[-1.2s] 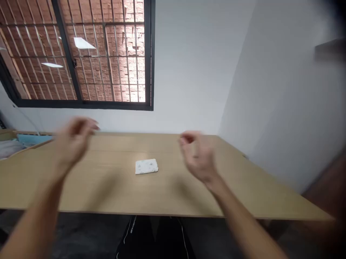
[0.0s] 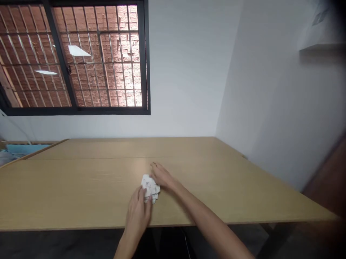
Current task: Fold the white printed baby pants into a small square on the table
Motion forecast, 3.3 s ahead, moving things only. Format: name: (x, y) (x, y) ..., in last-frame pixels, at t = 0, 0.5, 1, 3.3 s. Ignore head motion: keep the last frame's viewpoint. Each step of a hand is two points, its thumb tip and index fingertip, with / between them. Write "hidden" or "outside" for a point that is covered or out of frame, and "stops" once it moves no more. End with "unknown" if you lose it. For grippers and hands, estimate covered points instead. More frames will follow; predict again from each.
white printed baby pants: (150, 189) (146, 189) (149, 189) (142, 223)
left hand: (148, 197)/(147, 189) (155, 208)/(154, 197) (147, 195)/(148, 194) (119, 181)/(117, 180)
right hand: (149, 177)/(146, 167) (147, 187)/(142, 181) (153, 178)/(152, 172) (178, 179)/(169, 175)

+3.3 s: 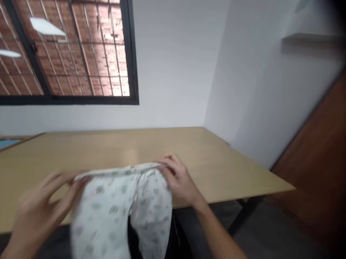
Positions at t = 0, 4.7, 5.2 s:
white printed baby pants: (123, 212) (139, 163) (137, 155)
right hand: (162, 164)/(153, 161) (149, 162)/(146, 158) (139, 157)/(135, 149)

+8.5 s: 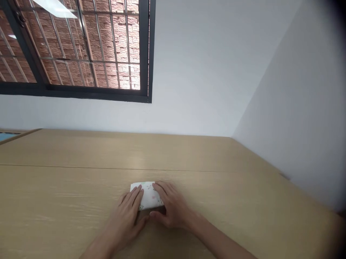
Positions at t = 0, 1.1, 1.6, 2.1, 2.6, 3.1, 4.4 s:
white printed baby pants: (148, 196) (155, 205) (152, 191) (152, 200) (153, 202) stops
left hand: (142, 211)/(144, 191) (145, 213)/(145, 199) (152, 232)/(162, 227) (144, 209)/(146, 213) (139, 211)/(138, 220) stops
right hand: (156, 213)/(153, 186) (164, 180)/(164, 175) (151, 225)/(138, 206) (161, 193)/(157, 176) (162, 191)/(157, 179) stops

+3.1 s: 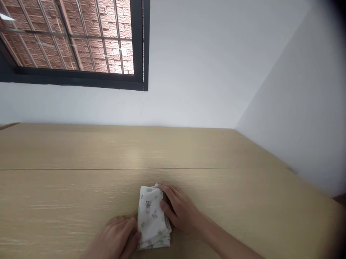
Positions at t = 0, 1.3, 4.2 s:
white printed baby pants: (153, 217) (154, 217) outside
right hand: (164, 202)/(158, 187) (165, 202)/(158, 188) (181, 211)/(177, 212)

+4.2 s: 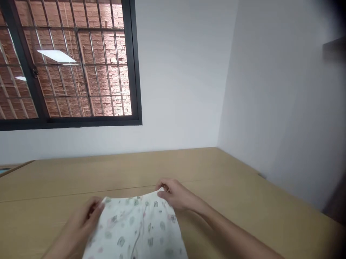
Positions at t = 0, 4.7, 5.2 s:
right hand: (161, 193)/(157, 191) outside unknown

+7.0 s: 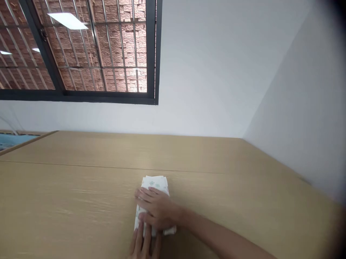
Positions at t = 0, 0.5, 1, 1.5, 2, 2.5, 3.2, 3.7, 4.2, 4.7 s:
white printed baby pants: (155, 204) (155, 210) (156, 202) (155, 188) (157, 183) (155, 184) (156, 186) (161, 178) (168, 194) (166, 186)
right hand: (139, 216)/(134, 199) (144, 191)/(143, 175) (173, 236)/(165, 216) (166, 179)/(167, 182) (159, 182)/(157, 171) (155, 191)/(152, 176) (162, 196)/(158, 179) (167, 178)/(166, 175) (169, 175)/(172, 173) (158, 197)/(149, 197)

